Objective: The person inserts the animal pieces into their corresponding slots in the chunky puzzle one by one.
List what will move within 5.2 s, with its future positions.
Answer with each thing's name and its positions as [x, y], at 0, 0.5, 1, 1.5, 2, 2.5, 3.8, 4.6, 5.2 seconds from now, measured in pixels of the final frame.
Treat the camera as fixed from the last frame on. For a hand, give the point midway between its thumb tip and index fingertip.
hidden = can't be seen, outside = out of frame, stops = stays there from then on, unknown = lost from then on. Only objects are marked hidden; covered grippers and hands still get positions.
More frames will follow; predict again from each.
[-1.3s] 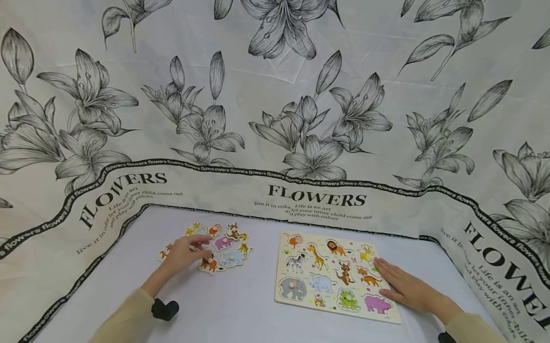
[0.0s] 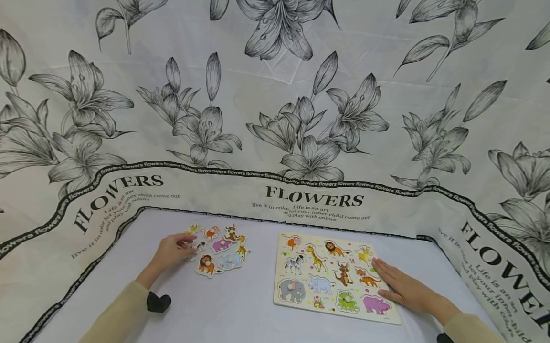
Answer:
zebra puzzle piece: [194, 249] [194, 249] [193, 250] [194, 250] [195, 250] [195, 250] [199, 249] [209, 246] [223, 246]
left hand: [205, 243] [205, 245] [205, 247] [205, 248] [205, 248] [205, 248] [207, 246] [219, 242] [233, 241]

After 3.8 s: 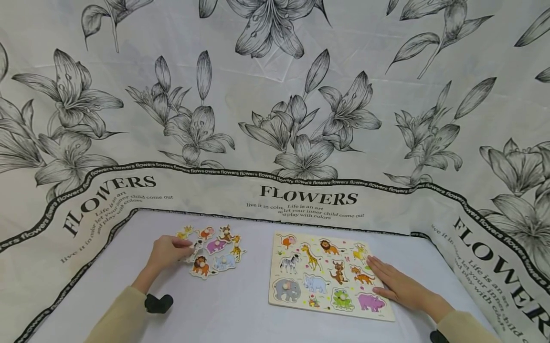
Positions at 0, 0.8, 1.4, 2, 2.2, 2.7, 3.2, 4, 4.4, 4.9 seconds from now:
zebra puzzle piece: [192, 251] [202, 247] [216, 247] [237, 249] [243, 250] [259, 251] [273, 254] [286, 258] [289, 260] [290, 262]
left hand: [202, 247] [213, 243] [228, 241] [247, 245] [253, 245] [269, 247] [281, 250] [294, 254] [297, 255] [300, 258]

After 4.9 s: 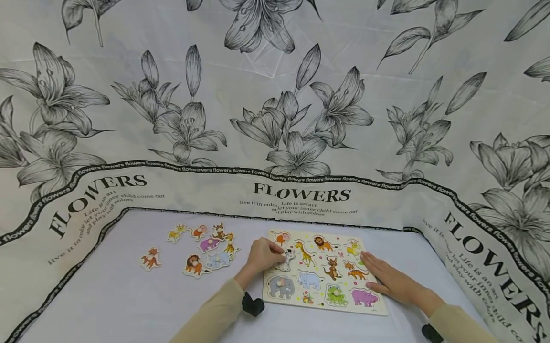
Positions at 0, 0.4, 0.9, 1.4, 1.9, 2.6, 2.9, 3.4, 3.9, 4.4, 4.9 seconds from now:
left hand: [293, 255] [295, 256] [296, 255] [295, 255] [294, 256] [288, 250] [280, 247] [264, 240] [249, 237] [238, 234] [221, 225]

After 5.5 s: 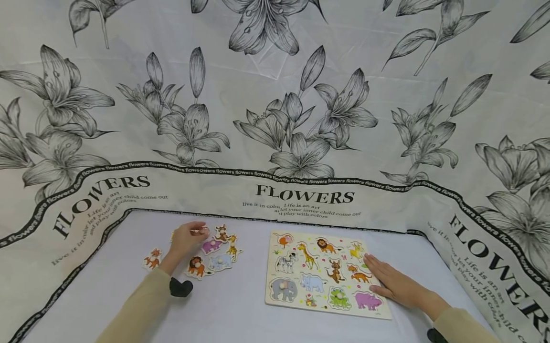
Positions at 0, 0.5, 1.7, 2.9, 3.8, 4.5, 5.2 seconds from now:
flamingo puzzle piece: [203, 232] [203, 231] [203, 232] [203, 232] [206, 230] [212, 226] [230, 226]
left hand: [215, 228] [214, 229] [213, 231] [212, 230] [214, 228] [222, 224] [240, 224]

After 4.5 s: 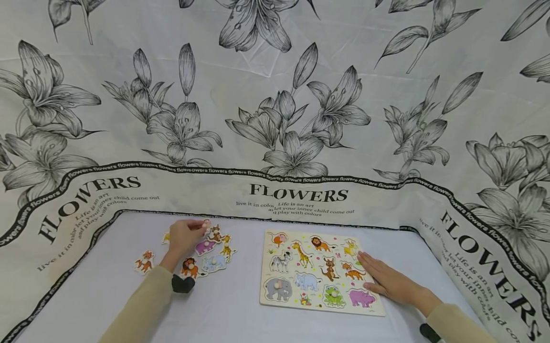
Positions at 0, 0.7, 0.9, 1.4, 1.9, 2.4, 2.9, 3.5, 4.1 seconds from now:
flamingo puzzle piece: [205, 227] [223, 226] [229, 227] [242, 230] [254, 233] [264, 235] [272, 237] [277, 238] [280, 238]
left hand: [215, 224] [233, 224] [238, 226] [251, 228] [263, 231] [273, 233] [280, 235] [284, 236] [288, 235]

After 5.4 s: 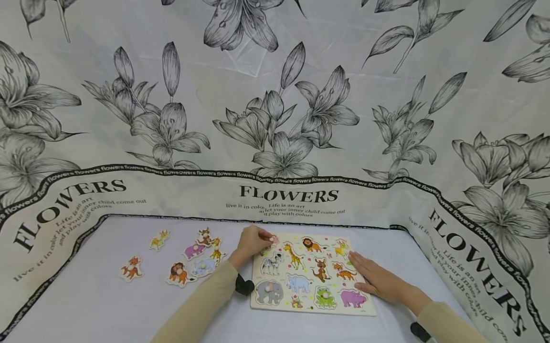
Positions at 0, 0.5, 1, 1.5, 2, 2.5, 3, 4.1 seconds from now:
left hand: [281, 239] [280, 241] [276, 241] [263, 241] [249, 238] [236, 237] [225, 235] [199, 253]

